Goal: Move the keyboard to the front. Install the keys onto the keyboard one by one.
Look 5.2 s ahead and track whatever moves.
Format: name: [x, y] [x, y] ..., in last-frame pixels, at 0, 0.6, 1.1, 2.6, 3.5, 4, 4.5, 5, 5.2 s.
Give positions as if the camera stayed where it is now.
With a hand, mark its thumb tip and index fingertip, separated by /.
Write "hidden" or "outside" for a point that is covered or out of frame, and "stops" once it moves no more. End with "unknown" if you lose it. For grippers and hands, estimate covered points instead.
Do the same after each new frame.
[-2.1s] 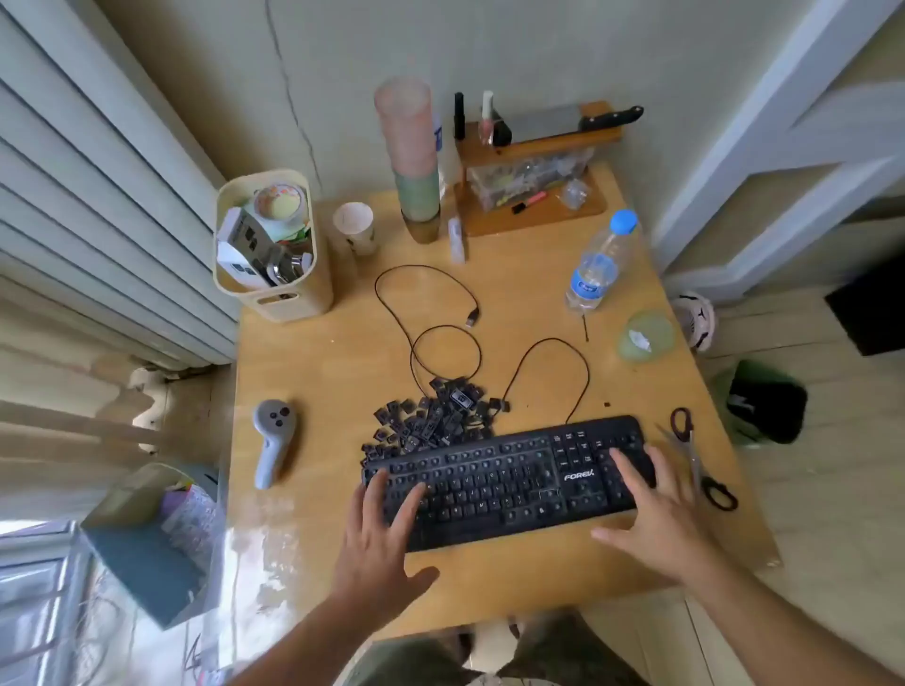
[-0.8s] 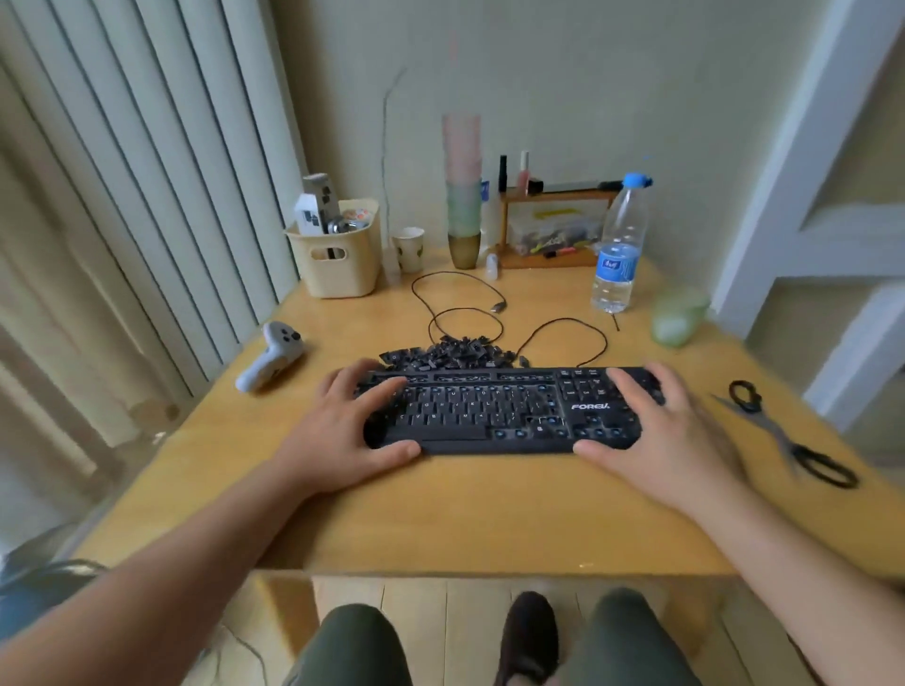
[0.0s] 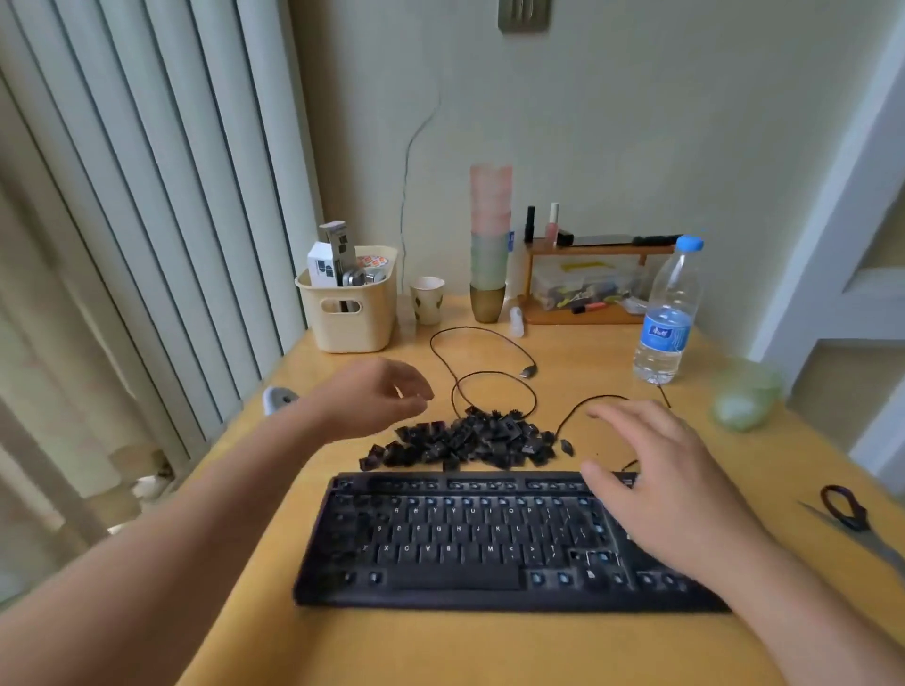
black keycap: hidden hidden [410, 422] [404, 433] [369, 453] [330, 483] [336, 481] [334, 485] [333, 489]
left hand: [424, 404]/[432, 403] [382, 432]/[391, 416] [403, 425]/[420, 385] [404, 454]/[416, 391] [364, 462]/[366, 407] [321, 480]/[327, 481] [329, 484]/[328, 491] stops
right hand: [580, 459]/[582, 402] [443, 436]/[431, 421] [417, 440]/[411, 401] [403, 442]/[403, 416] [367, 456]/[364, 430] [323, 489]/[330, 482] [337, 489]/[334, 492] [340, 486]/[333, 493] [336, 490]/[326, 496]

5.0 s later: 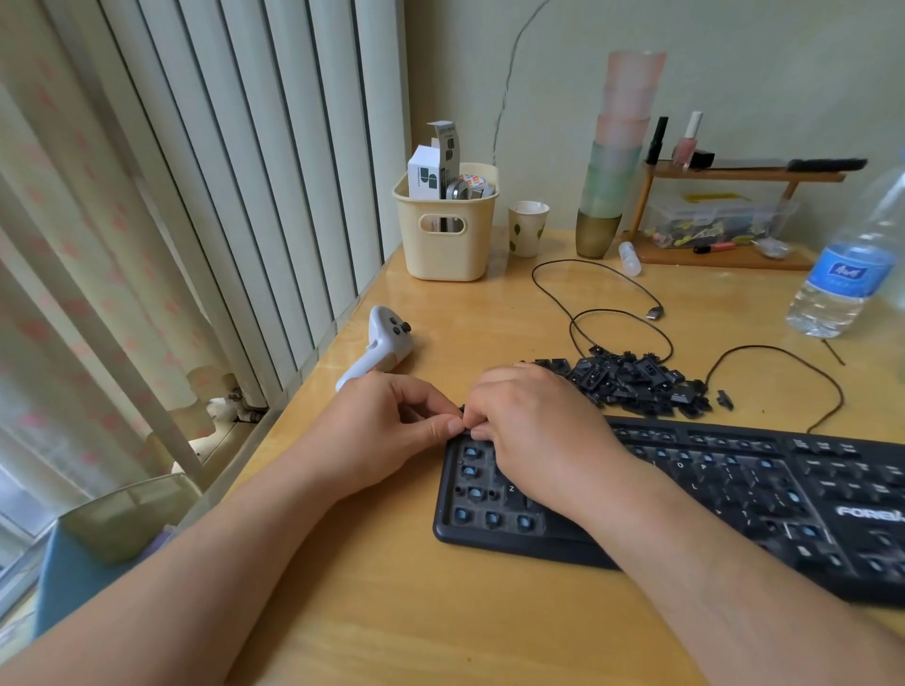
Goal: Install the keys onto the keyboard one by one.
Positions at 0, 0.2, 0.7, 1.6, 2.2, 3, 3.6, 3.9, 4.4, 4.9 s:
left hand: [464, 419]/[457, 426] [461, 423]/[456, 427] [457, 422]/[458, 427] [452, 424]/[455, 420] [447, 424]/[454, 413] [448, 423]/[454, 417] [447, 424]/[452, 417] [448, 424]/[453, 419] [450, 425]/[453, 420] [454, 410]/[448, 418]

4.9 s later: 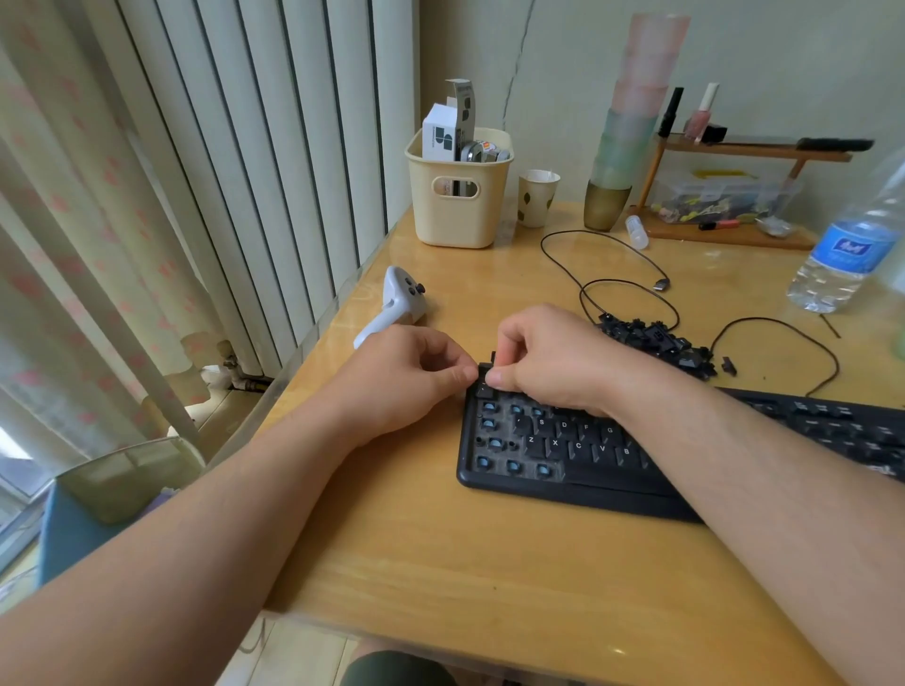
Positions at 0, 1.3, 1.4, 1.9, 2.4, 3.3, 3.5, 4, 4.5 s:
left hand: [473, 366]/[467, 374] [493, 372]/[464, 381] [494, 370]/[464, 381] [487, 372]/[472, 373] [471, 374]/[474, 369] [463, 370]/[485, 360] [464, 368]/[482, 359] [463, 367]/[482, 361] [460, 363]/[485, 366]
right hand: [482, 378]/[500, 377] [511, 370]/[500, 374] [514, 369]/[500, 373] [513, 371]/[487, 367] [480, 381]/[479, 377] [498, 364]/[468, 356] [518, 380]/[478, 387] [520, 384]/[481, 392] [488, 383]/[448, 369]

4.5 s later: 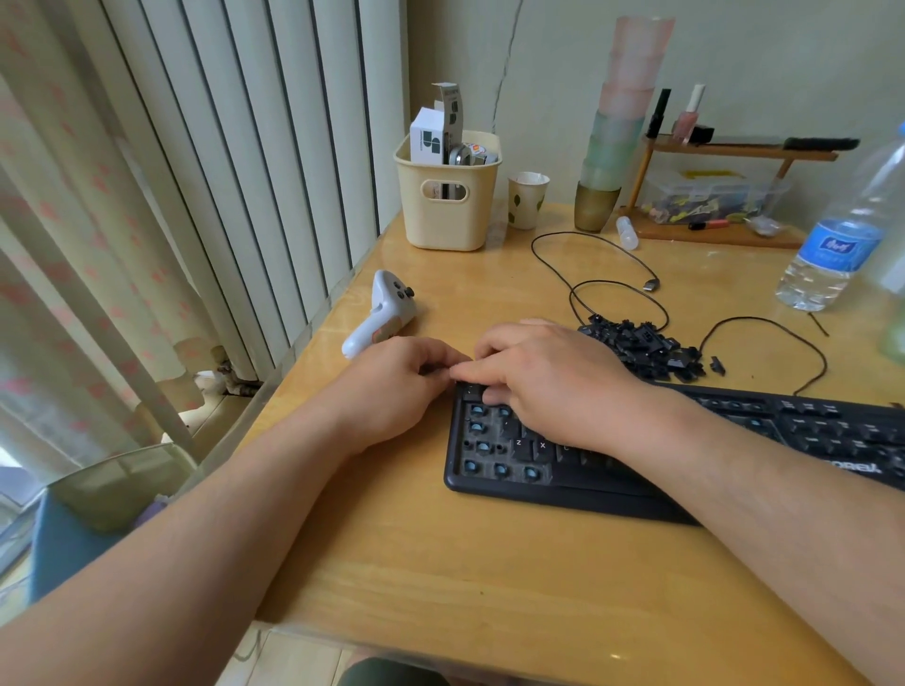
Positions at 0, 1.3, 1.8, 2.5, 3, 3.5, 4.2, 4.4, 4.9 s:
black keycap: [471, 385] [493, 346] [500, 354] [489, 364] [475, 383] stops
left hand: [449, 366]/[474, 368] [485, 350]/[481, 333] [488, 351]/[482, 323] [458, 337]/[473, 318] [443, 335]/[453, 309] [449, 339]/[457, 311] [449, 343]/[461, 317] stops
right hand: [476, 386]/[437, 372] [497, 356]/[491, 336] [484, 375]/[486, 346] [493, 370]/[487, 361] [473, 396]/[475, 391] [467, 391]/[478, 392] [464, 393]/[478, 388] [470, 379]/[482, 386] [471, 378]/[481, 381]

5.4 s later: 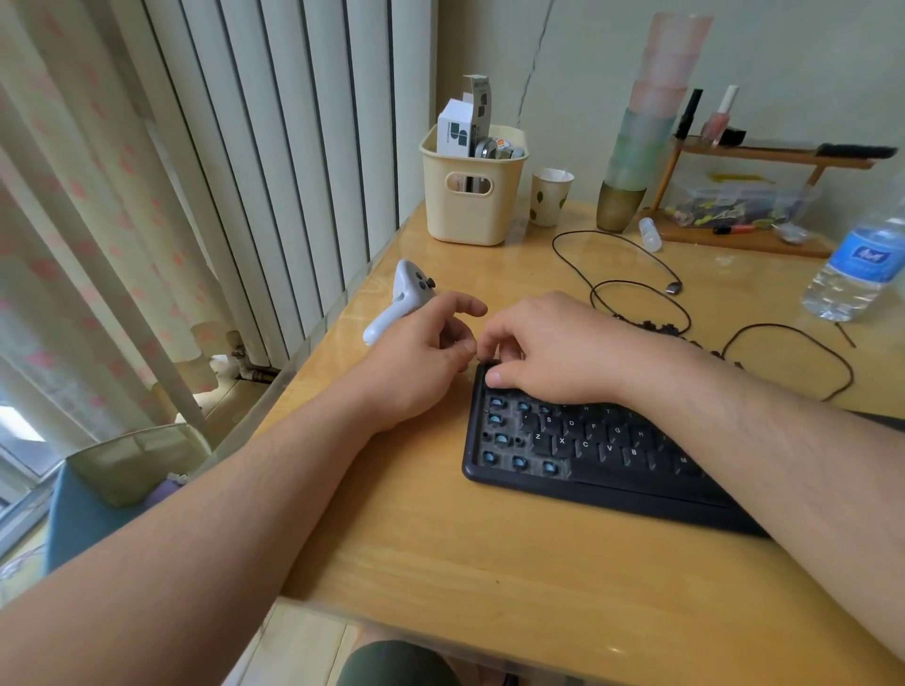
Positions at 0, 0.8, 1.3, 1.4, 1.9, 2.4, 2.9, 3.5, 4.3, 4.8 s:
black keycap: [499, 364] [501, 338] [504, 347] [507, 359] [495, 382] [496, 381] [497, 374] [499, 379] [494, 386] [493, 388]
left hand: [473, 339]/[486, 312] [492, 333]/[496, 351] [496, 355]/[488, 351] [499, 371]/[489, 364] [471, 337]/[477, 326] stops
right hand: [482, 379]/[483, 371] [507, 334]/[492, 330] [506, 350]/[503, 341] [507, 354]/[502, 348] [484, 368]/[487, 376] [489, 364]/[490, 372] [492, 360]/[490, 371] [490, 363]/[491, 371] [484, 373]/[499, 374] [483, 380]/[503, 376]

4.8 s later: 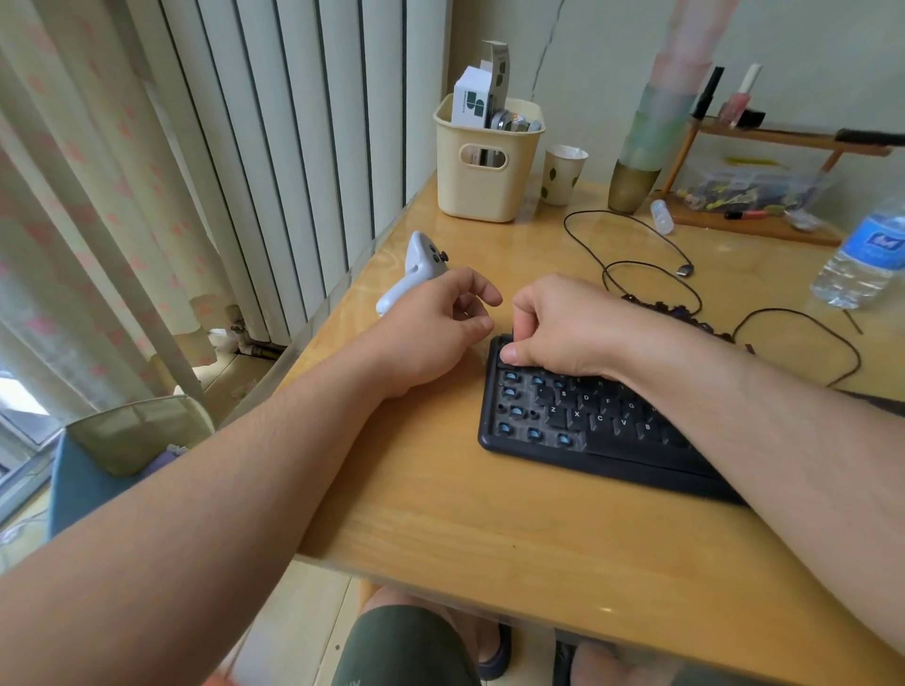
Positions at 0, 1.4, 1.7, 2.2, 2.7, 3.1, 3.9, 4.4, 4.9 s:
black keycap: hidden [522, 330] [522, 330] [522, 330] [519, 328] [517, 327] [566, 304] [560, 316] [553, 319]
left hand: [487, 317]/[497, 301] [509, 334]/[502, 308] [514, 334]/[500, 305] [521, 345]/[507, 304] [519, 330]/[502, 290] [523, 354]/[518, 313] [516, 349]/[509, 316] [559, 338]/[548, 302] [545, 333]/[545, 313]
right hand: [497, 354]/[518, 351] [555, 342]/[533, 338] [579, 325]/[560, 328] [541, 312]/[531, 305] [510, 325]/[510, 324] [515, 324]/[514, 322] [558, 329]/[557, 297] [560, 307]/[550, 321] [566, 315]/[544, 302]

